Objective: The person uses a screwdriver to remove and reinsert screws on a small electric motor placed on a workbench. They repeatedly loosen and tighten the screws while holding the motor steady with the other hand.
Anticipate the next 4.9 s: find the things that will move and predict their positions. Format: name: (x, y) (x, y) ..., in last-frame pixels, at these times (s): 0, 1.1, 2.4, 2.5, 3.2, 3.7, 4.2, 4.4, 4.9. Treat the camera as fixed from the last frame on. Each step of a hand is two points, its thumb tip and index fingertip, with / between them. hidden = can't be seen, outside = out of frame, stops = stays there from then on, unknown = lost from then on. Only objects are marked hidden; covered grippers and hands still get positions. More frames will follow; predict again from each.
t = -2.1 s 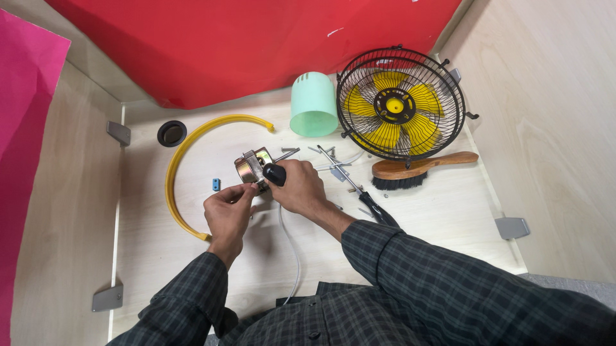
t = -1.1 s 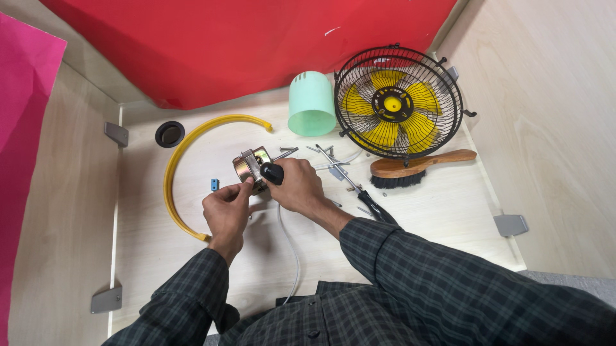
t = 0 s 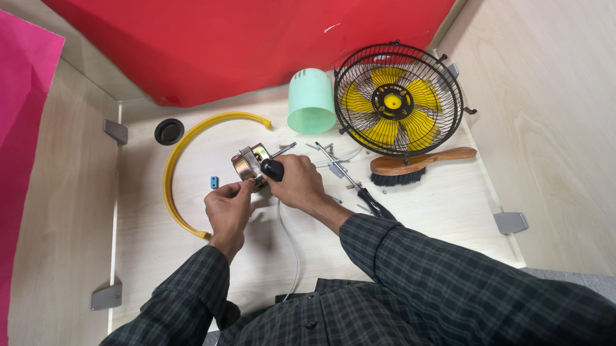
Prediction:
black-handled screwdriver: (273, 171) (287, 161) (298, 189) (299, 189) (298, 191) (315, 202) (317, 205) stops
long silver screw: hidden hidden hidden hidden hidden (277, 184) (284, 200) (288, 201) (288, 196)
left hand: (250, 181)/(250, 187) (254, 204)/(254, 209) (255, 176)/(255, 182) (255, 178)/(255, 183) (252, 181)/(251, 185) (250, 177)/(249, 188) (276, 195)/(275, 191) (282, 202)/(283, 203) (283, 197)/(280, 193)
right hand: (266, 176)/(272, 176) (278, 172)/(284, 171) (265, 171)/(272, 174) (265, 172)/(273, 173) (268, 172)/(275, 173) (285, 183)/(289, 183) (284, 197)/(290, 197) (284, 192)/(290, 193) (287, 190)/(291, 191)

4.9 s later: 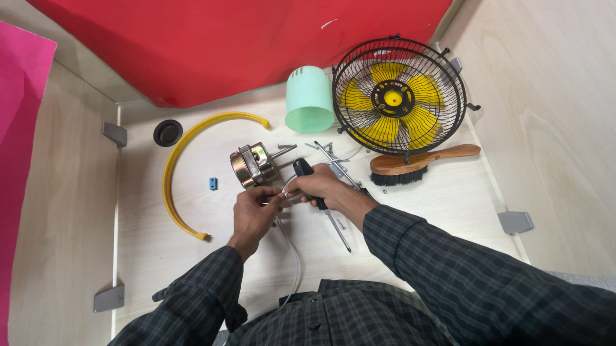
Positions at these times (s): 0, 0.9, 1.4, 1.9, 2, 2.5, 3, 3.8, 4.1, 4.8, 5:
black-handled screwdriver: (321, 203) (325, 205) (324, 204) (318, 194) (314, 193) (313, 194) (299, 198) stops
left hand: (283, 197)/(280, 193) (281, 216)/(272, 207) (279, 208)/(272, 198) (244, 195)/(229, 186) (243, 191)/(230, 180) (249, 189)/(246, 190) (255, 184)/(253, 185) stops
right hand: (287, 190)/(291, 190) (294, 193)/(300, 194) (293, 192)/(298, 192) (293, 172)/(295, 171) (290, 168)/(290, 167) (284, 172)/(287, 172) (266, 177)/(266, 177) (263, 179)/(265, 180) stops

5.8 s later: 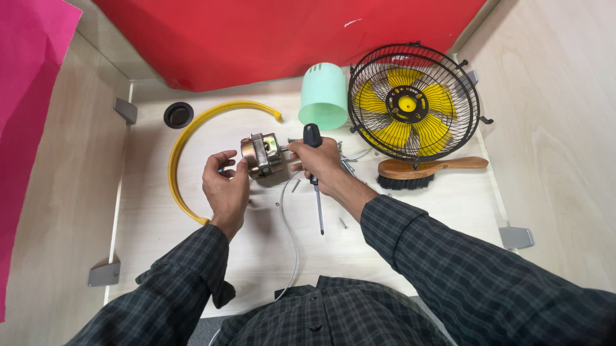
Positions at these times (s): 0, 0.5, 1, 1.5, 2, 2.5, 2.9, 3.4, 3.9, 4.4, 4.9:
small metal electric motor: (262, 155) (262, 155) (265, 158) (267, 164) stops
black-handled screwdriver: (315, 178) (310, 180) (310, 183) (312, 183) (312, 181) (309, 176) (303, 153) (307, 138) (331, 133) (326, 142) (316, 175)
left hand: (244, 162)/(235, 156) (250, 153)/(230, 141) (255, 161)/(245, 142) (253, 157)/(252, 150) (254, 155)/(255, 150) (255, 155)/(257, 149) (254, 153)/(255, 150) (256, 151)/(261, 150) (255, 151)/(260, 148) (255, 153)/(260, 147) (258, 152)/(254, 159)
right hand: (290, 146)/(293, 148) (282, 151)/(287, 148) (278, 154)/(283, 150) (279, 158)/(285, 160) (282, 151)/(284, 151) (282, 147)/(284, 147) (309, 110)/(308, 119) (326, 113)/(329, 116) (357, 116)/(364, 123) (341, 109)/(342, 113) (282, 160)/(295, 157)

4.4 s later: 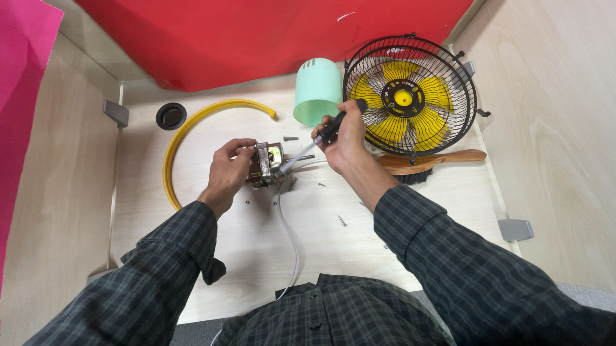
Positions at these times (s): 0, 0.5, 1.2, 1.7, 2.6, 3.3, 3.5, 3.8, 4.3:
black-handled screwdriver: (321, 137) (312, 171) (323, 171) (327, 175) (335, 156) (335, 159) (334, 159) (334, 163) (332, 164)
left hand: (250, 151)/(255, 145) (253, 149)/(250, 157) (274, 170)/(252, 147) (276, 183)/(261, 154) (271, 184)/(256, 171) (266, 182)/(267, 175) stops
right hand: (336, 104)/(336, 108) (277, 156)/(291, 154) (292, 175)/(298, 151) (294, 160)/(300, 158) (359, 134)/(353, 148) (360, 139)/(354, 153) (354, 140)/(353, 153) (336, 150)/(350, 157) (336, 156)/(344, 154)

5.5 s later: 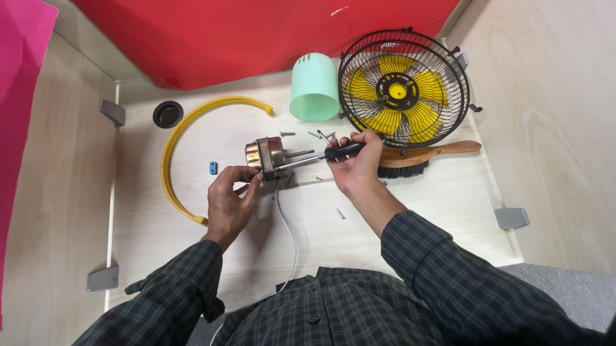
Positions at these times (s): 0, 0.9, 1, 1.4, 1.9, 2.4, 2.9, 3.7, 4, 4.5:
black-handled screwdriver: (326, 154) (290, 151) (290, 151) (290, 150) (291, 151) (291, 151) (290, 152) (292, 152) (318, 170) (291, 159)
right hand: (356, 134)/(353, 137) (271, 170)/(281, 165) (271, 170)/(280, 165) (269, 170)/(280, 166) (270, 172)/(281, 167) (269, 172)/(282, 167) (270, 173)/(281, 168) (272, 171)/(283, 167) (277, 150)/(289, 154) (275, 173)/(282, 174)

